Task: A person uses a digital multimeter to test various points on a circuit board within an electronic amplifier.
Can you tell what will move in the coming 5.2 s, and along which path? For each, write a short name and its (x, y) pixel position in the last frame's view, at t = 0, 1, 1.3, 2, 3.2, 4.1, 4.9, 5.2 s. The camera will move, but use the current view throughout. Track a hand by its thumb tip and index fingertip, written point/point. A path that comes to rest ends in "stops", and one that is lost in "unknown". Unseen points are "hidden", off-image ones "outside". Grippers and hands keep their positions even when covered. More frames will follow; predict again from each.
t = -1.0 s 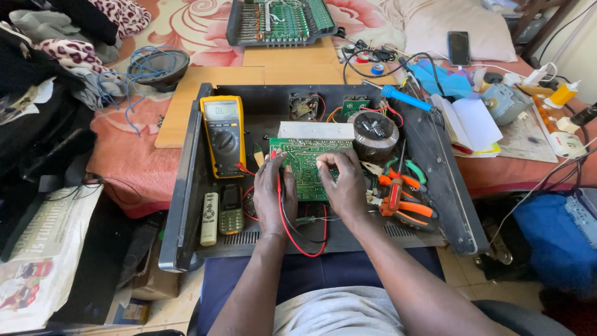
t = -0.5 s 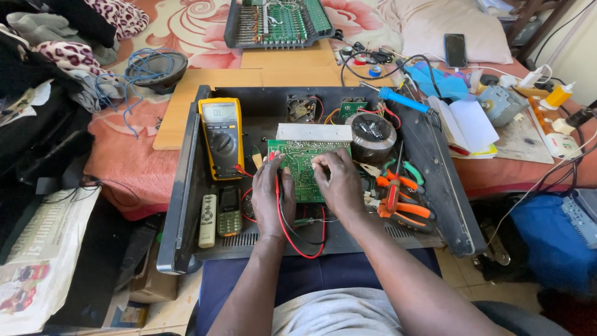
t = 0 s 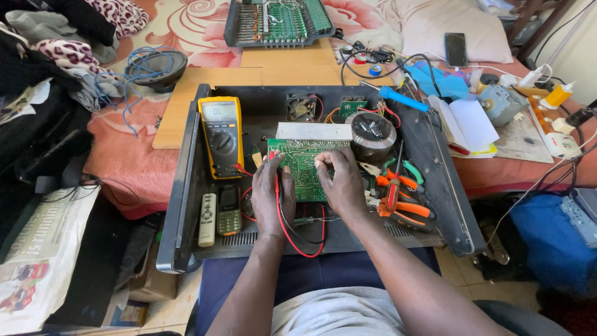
red and black multimeter probes: (275, 170) (275, 170) (275, 170) (276, 171) (261, 173) (283, 169) (288, 171) (287, 172)
left hand: (285, 169)/(284, 155) (285, 170)/(285, 154) (285, 169)/(285, 154) (282, 168)/(283, 153) (278, 175)/(269, 153) (286, 180)/(291, 156) (287, 187)/(295, 160) (291, 190)/(296, 162)
right hand: (319, 165)/(320, 160) (319, 165)/(319, 161) (315, 166)/(315, 163) (342, 164)/(343, 158) (351, 167)/(350, 164) (333, 173)/(329, 165) (329, 169)/(329, 162) (335, 169)/(334, 161)

